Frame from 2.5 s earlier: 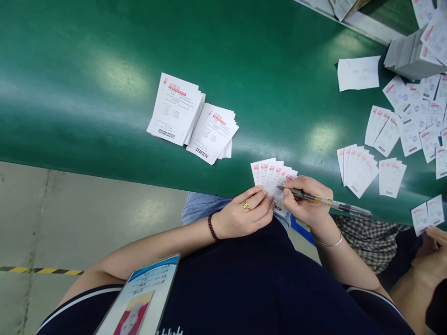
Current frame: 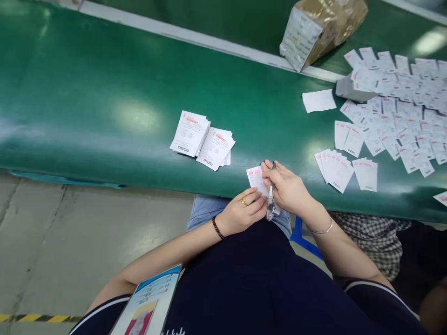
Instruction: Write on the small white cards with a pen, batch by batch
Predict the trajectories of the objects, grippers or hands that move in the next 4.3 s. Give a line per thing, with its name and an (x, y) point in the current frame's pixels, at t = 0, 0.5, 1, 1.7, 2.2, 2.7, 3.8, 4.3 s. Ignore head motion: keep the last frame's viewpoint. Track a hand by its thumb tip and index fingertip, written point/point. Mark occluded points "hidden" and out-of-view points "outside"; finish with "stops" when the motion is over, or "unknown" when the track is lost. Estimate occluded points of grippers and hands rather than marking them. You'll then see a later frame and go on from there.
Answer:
clear pen with black grip: (271, 193) (296, 201) (338, 238) (404, 296) (386, 265) (369, 236) (231, 156) (227, 144)
fanned batch of white cards: (263, 183) (275, 203) (363, 199) (418, 202) (428, 215) (402, 195) stops
fanned batch of white cards: (215, 148) (215, 148) (215, 148) (215, 148) (215, 148) (215, 148) (225, 157) (217, 144)
left hand: (263, 208)/(267, 208) (265, 219)/(276, 222) (365, 214)/(369, 215) (416, 218)/(399, 212) (417, 227)/(401, 225) (316, 209)/(315, 199) (216, 210)/(218, 205) (186, 218)/(193, 210)
right hand: (267, 180)/(259, 178) (287, 189)/(279, 182) unknown

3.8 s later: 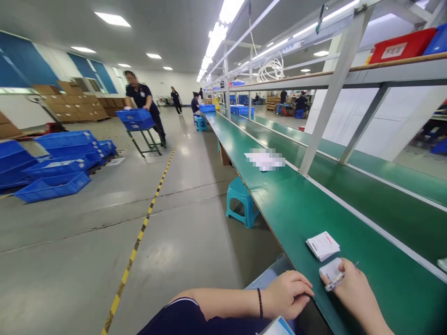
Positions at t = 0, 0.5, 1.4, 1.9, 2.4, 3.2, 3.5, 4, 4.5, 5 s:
clear pen with black grip: (340, 277) (343, 266) (368, 318) outside outside outside outside (383, 297) (365, 296) (389, 331)
fanned batch of white cards: (331, 273) (332, 259) (335, 291) (355, 326) (349, 310) (347, 309) (343, 303) (302, 257) (316, 276) (339, 300)
small bunch of white cards: hidden hidden hidden hidden hidden hidden hidden (343, 276) (333, 263) (333, 263)
left hand: (305, 298)/(310, 296) (294, 274)/(300, 276) (352, 317)/(348, 320) outside (358, 320)/(351, 333) (356, 320)/outside (351, 316)/(352, 333) (312, 267)/(312, 272) (326, 286)/(329, 300) (351, 320)/(350, 334)
right hand: (321, 268)/(334, 267) (323, 265)/(341, 261) (332, 311)/(354, 296) (356, 305)/(365, 310) (374, 305)/(384, 317) (371, 306)/(384, 321) (369, 303)/(384, 320) (359, 272)/(378, 285) (341, 266)/(355, 276) (360, 295)/(378, 313)

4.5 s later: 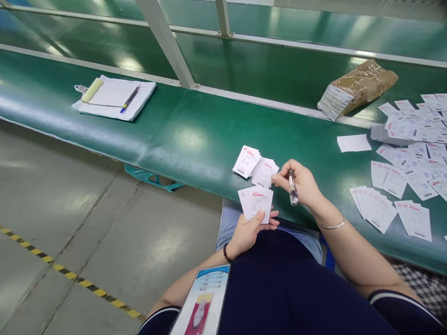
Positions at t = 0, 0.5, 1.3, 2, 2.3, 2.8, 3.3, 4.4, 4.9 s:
clear pen with black grip: (292, 187) (311, 204) (316, 208) (317, 207) (317, 208) (315, 206) (315, 206) (314, 208) (313, 210)
fanned batch of white cards: (256, 203) (278, 208) (287, 214) (286, 213) (285, 212) (281, 208) (280, 207) (277, 205) (273, 203)
left hand: (265, 209)/(272, 208) (289, 217)/(291, 216) (297, 225)/(296, 226) (296, 225)/(295, 224) (296, 225)/(294, 223) (293, 220)/(291, 216) (291, 219)/(289, 211) (290, 218)/(284, 203) (290, 217)/(283, 201)
right hand: (270, 177)/(282, 176) (289, 196)/(302, 193) (292, 197)/(304, 195) (292, 198)/(306, 196) (292, 197)/(307, 196) (292, 197)/(306, 195) (294, 196)/(307, 195) (294, 201)/(307, 199) (294, 205)/(307, 200)

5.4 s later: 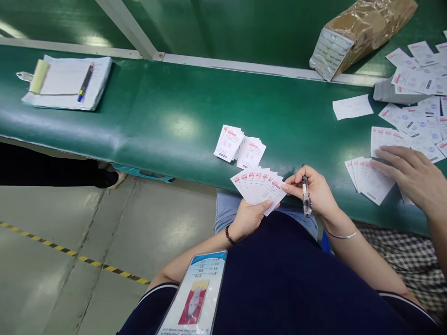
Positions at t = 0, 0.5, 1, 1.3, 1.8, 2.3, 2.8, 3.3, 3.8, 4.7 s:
clear pen with black grip: (305, 193) (307, 195) (326, 188) (323, 186) (321, 176) (314, 175) (308, 184) (306, 187) stops
fanned batch of white cards: (260, 188) (269, 193) (289, 190) (290, 191) (291, 191) (286, 190) stops
left hand: (276, 201)/(270, 183) (281, 207)/(278, 187) (283, 218)/(278, 205) (277, 214)/(282, 208) (282, 212)/(287, 205) (282, 211)/(281, 201) (282, 208)/(287, 209) (282, 208)/(284, 206) stops
right hand: (283, 188)/(298, 183) (277, 194)/(296, 188) (294, 191)/(312, 183) (295, 191)/(311, 182) (303, 178)/(316, 170) (286, 181)/(285, 177) (279, 188)/(279, 189) stops

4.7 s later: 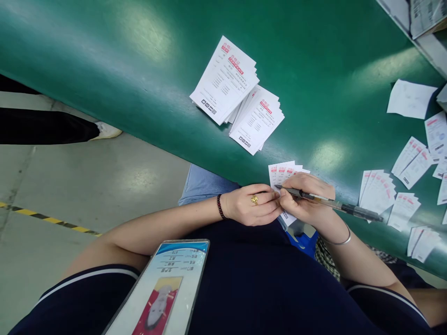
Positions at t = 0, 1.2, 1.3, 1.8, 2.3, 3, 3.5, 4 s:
clear pen with black grip: (328, 203) (339, 201) (338, 202) (335, 203) (334, 203) (346, 196) (343, 203) (340, 204)
right hand: (285, 188)/(284, 193) (290, 190)/(292, 193) (289, 189)/(291, 193) (289, 189)/(290, 193) (290, 189)/(290, 192) stops

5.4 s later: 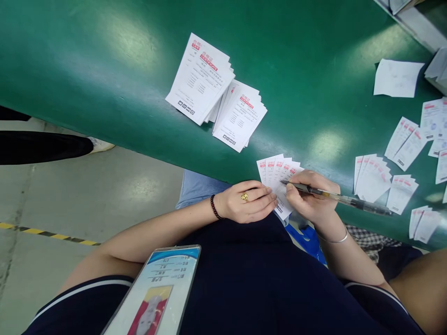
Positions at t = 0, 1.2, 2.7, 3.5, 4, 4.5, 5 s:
clear pen with black grip: (336, 197) (336, 198) (339, 201) (346, 208) (318, 206) (310, 204) (331, 209)
right hand: (290, 185)/(290, 189) (289, 186)/(289, 188) (293, 187)/(292, 190) (297, 192)/(297, 194) (307, 188)/(304, 179) (398, 160)/(370, 173) (312, 194)/(321, 176)

